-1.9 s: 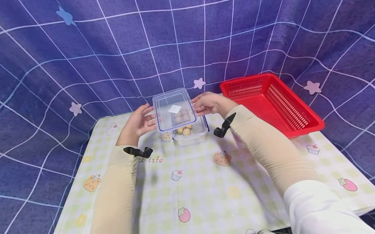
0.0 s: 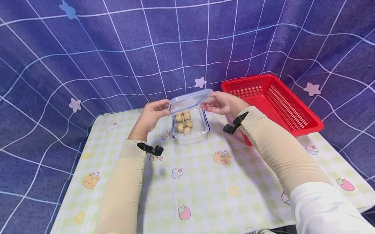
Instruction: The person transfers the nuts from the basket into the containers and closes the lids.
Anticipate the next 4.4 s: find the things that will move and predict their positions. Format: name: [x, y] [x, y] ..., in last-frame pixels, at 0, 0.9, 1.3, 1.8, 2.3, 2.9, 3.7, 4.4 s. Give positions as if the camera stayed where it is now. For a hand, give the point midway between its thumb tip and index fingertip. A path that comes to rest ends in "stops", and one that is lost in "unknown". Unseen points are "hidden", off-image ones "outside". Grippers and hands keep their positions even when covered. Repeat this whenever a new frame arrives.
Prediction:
clear plastic lid with blue rim: [191, 101] [187, 103] [186, 107] [188, 109] [186, 109] [188, 114] [188, 116] [189, 117]
left hand: [167, 107] [160, 102] [162, 108] [164, 111] [162, 111] [165, 115] [170, 118] [169, 116]
right hand: [199, 100] [198, 99] [198, 102] [199, 103] [194, 108] [195, 115] [195, 116] [200, 113]

